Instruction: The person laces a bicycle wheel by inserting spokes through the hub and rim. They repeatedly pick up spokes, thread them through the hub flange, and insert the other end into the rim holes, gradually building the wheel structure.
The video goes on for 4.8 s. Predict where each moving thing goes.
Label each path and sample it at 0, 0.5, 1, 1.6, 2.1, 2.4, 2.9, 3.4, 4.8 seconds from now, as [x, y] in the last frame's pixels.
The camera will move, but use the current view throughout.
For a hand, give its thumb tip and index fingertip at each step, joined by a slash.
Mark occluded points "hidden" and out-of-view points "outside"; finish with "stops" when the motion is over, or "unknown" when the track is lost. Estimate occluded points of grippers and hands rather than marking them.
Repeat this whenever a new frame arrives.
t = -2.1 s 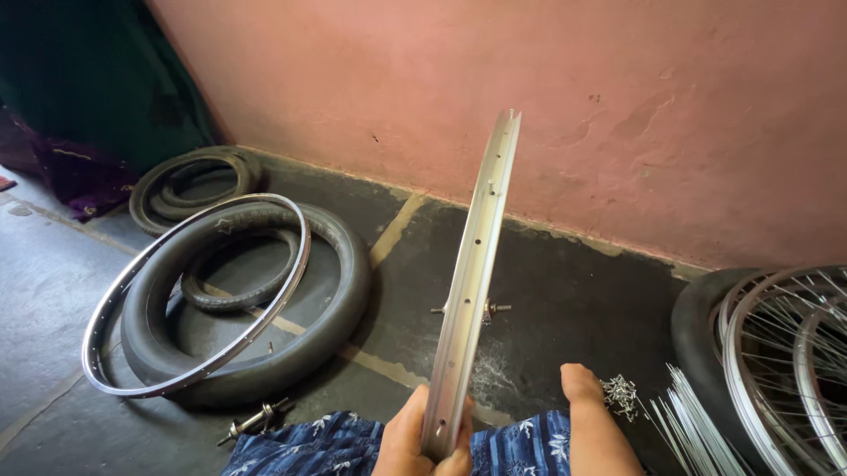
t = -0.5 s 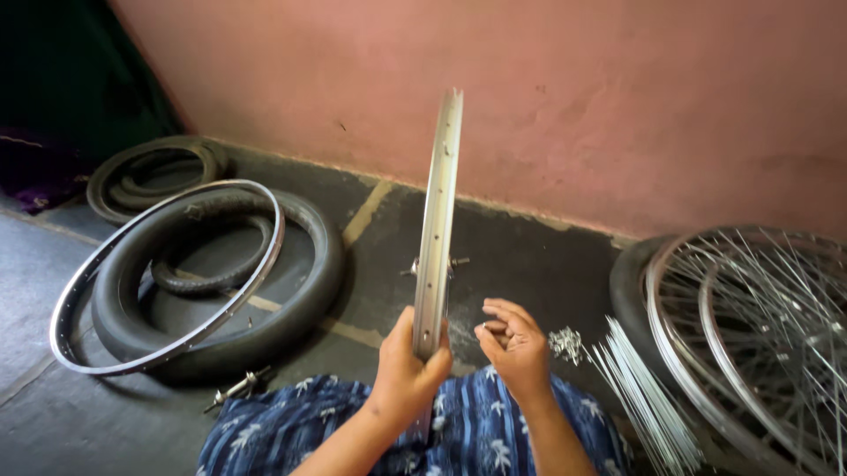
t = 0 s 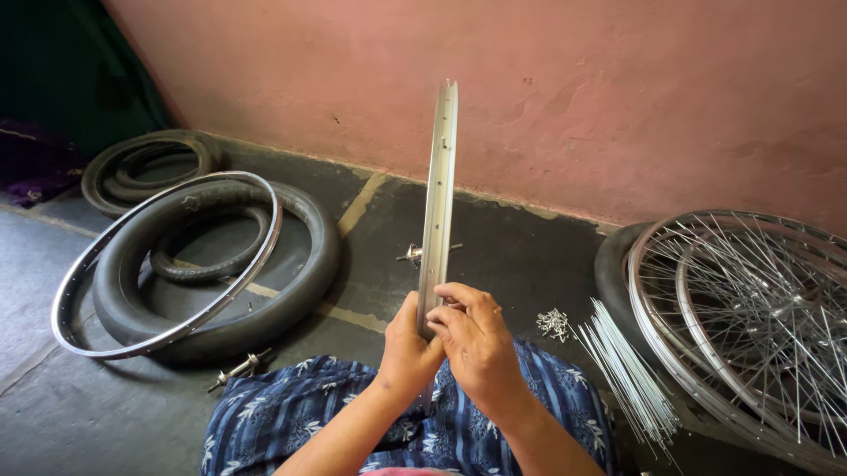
left hand: [449, 321]/[438, 302] [448, 322]/[438, 305] [447, 325]/[436, 311] [445, 335]/[433, 318] [442, 332]/[431, 314] [442, 337]/[431, 320] [441, 335]/[428, 323] [440, 336]/[428, 325] [422, 317]/[420, 299]
right hand: [436, 328]/[435, 315] [433, 327]/[435, 315] [425, 327]/[432, 321] [423, 341]/[436, 319] [426, 343]/[425, 321] [423, 343]/[429, 327] [421, 342]/[421, 329] [416, 343]/[425, 330] [428, 283]/[432, 288]

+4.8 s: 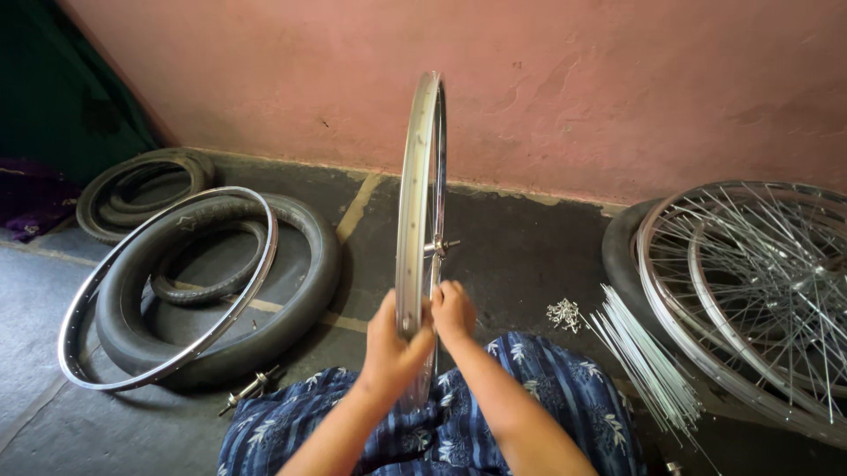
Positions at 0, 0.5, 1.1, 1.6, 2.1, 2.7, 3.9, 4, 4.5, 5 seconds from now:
partly laced silver bicycle wheel: [420, 235] [426, 207] [424, 241] [421, 239] [434, 244] [431, 246] [423, 245] [423, 244] [424, 251] [434, 246]
left hand: [428, 322]/[424, 304] [429, 303]/[419, 293] [439, 285]/[422, 280] [444, 297]/[419, 299] [458, 304]/[426, 308] [454, 310]/[424, 314] [438, 359]/[440, 342] [438, 361]/[440, 344] [443, 369]/[438, 367] [445, 353]/[445, 349]
right hand: [433, 282]/[438, 287] [433, 321]/[426, 327] [453, 355]/[443, 361] [443, 282]/[429, 282] [436, 285]/[424, 283] [433, 295]/[421, 294] [541, 335]/[550, 323] [549, 324]/[556, 315] [550, 334]/[554, 329] [549, 310]/[549, 306]

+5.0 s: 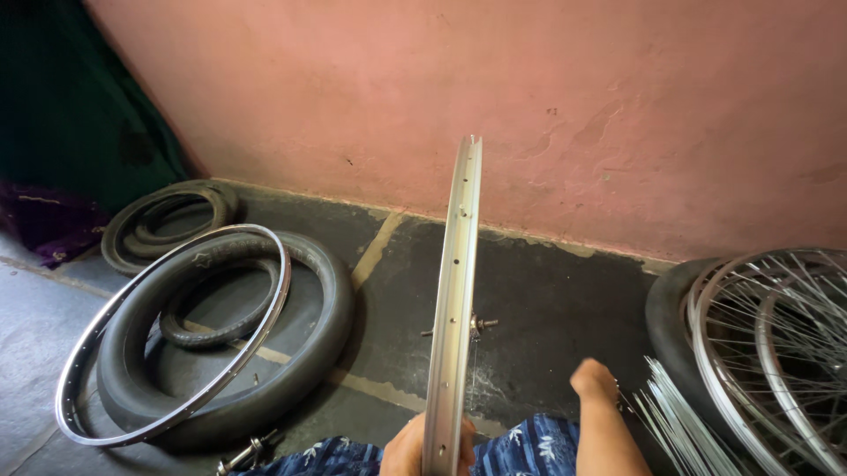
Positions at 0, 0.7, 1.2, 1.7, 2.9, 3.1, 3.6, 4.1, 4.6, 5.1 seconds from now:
partly laced silver bicycle wheel: [454, 309] [455, 308] [460, 309] [460, 310] [456, 307] [457, 306] [456, 305] [456, 308] [453, 305] [436, 310]
small metal spoke nipple: hidden [452, 435] [443, 428] hidden hidden hidden hidden [447, 441] [424, 430] [407, 421]
left hand: [462, 443]/[461, 435] [480, 423]/[470, 397] [481, 415]/[470, 389] [483, 420]/[472, 392] [473, 424]/[467, 395] [476, 426]/[466, 396] [477, 428]/[468, 397] [478, 430]/[471, 398] [476, 432]/[468, 399] [429, 436]/[434, 411]
right hand: [582, 372]/[582, 366] [462, 441]/[465, 430] [449, 432]/[448, 423] [452, 438]/[452, 425] [440, 442]/[449, 429] [447, 449]/[442, 436] [441, 443]/[447, 438] [442, 447]/[446, 434] [448, 452]/[446, 436] [482, 336]/[488, 324]

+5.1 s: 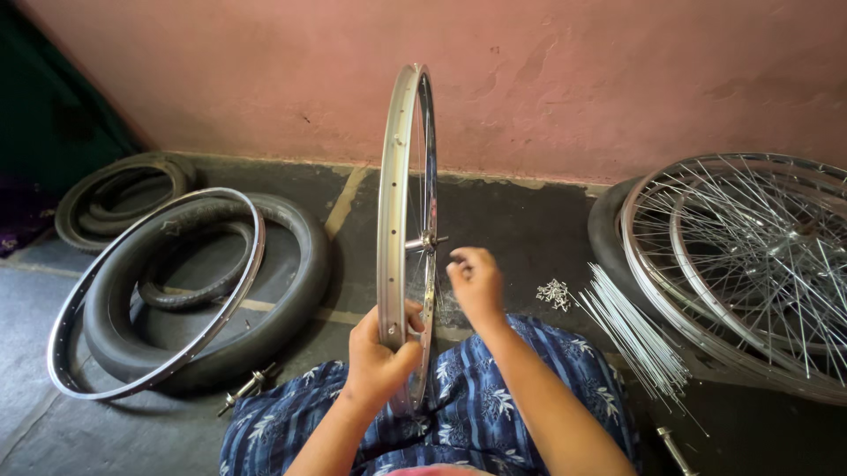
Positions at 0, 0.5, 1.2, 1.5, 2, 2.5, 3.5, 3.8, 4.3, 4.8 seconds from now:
partly laced silver bicycle wheel: [406, 235] [405, 238] [421, 208] [429, 226] [418, 237] [416, 231] [412, 237] [410, 236] [409, 235] [430, 247]
left hand: [412, 339]/[414, 318] [410, 339]/[415, 319] [435, 309]/[418, 297] [434, 277]/[421, 265] [425, 294]/[410, 295] [428, 297]/[401, 311] [419, 334]/[423, 292] [419, 347]/[423, 318] [425, 363]/[425, 326] [444, 387]/[436, 371]
right hand: [450, 263]/[454, 252] [423, 260]/[431, 266] [443, 299]/[432, 301] [463, 298]/[456, 301] [438, 278]/[429, 285] [420, 271]/[407, 271] [431, 286]/[419, 296] [524, 298]/[531, 288] [545, 312]/[543, 302] [552, 304]/[552, 302]

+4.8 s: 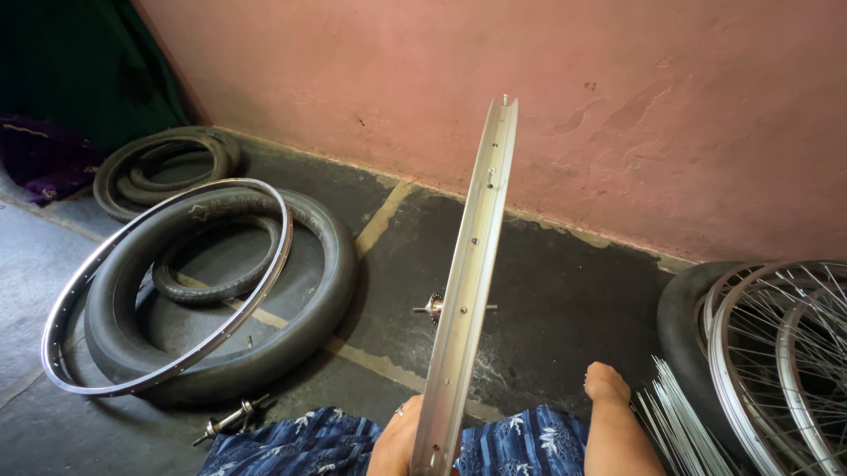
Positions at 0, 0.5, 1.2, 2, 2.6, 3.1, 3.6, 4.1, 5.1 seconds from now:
partly laced silver bicycle wheel: [467, 291] [461, 284] [467, 291] [469, 293] [475, 295] [472, 293] [473, 292] [472, 293] [434, 298]
small metal spoke nipple: hidden hidden [464, 409] [451, 421] [460, 424] [457, 426] [453, 427] [434, 416] [406, 398]
left hand: [453, 462]/[447, 439] [446, 431]/[457, 390] [475, 403]/[479, 366] [481, 398]/[480, 362] [486, 418]/[480, 380] [484, 412]/[479, 377] [480, 417]/[480, 384] [484, 423]/[477, 385] [430, 422]/[431, 400]
right hand: [592, 379]/[591, 375] [594, 348]/[593, 347] [472, 410]/[471, 400] [457, 419]/[463, 411] [451, 433]/[466, 406] [455, 431]/[462, 415] [443, 435]/[467, 419] [446, 441]/[450, 421] [447, 298]/[459, 311]

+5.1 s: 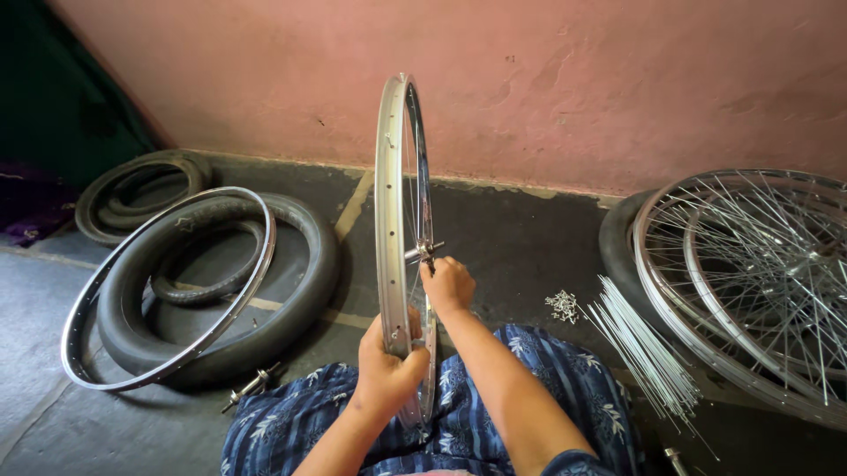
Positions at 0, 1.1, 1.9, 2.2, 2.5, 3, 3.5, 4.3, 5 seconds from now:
partly laced silver bicycle wheel: [405, 249] [420, 207] [438, 227] [432, 239] [437, 239] [436, 238] [420, 236] [398, 227] [385, 216]
left hand: [418, 346]/[416, 329] [417, 321]/[409, 302] [444, 317]/[433, 282] [438, 333]/[431, 295] [442, 344]/[433, 302] [440, 339]/[429, 305] [438, 336]/[414, 291] [405, 335]/[396, 291] [376, 334]/[368, 299]
right hand: [423, 262]/[434, 272] [431, 312]/[417, 305] [472, 314]/[462, 317] [456, 279]/[445, 283] [441, 279]/[433, 287] [447, 285]/[435, 290] [438, 289]/[426, 293] [565, 309]/[565, 304] [560, 343]/[555, 337]

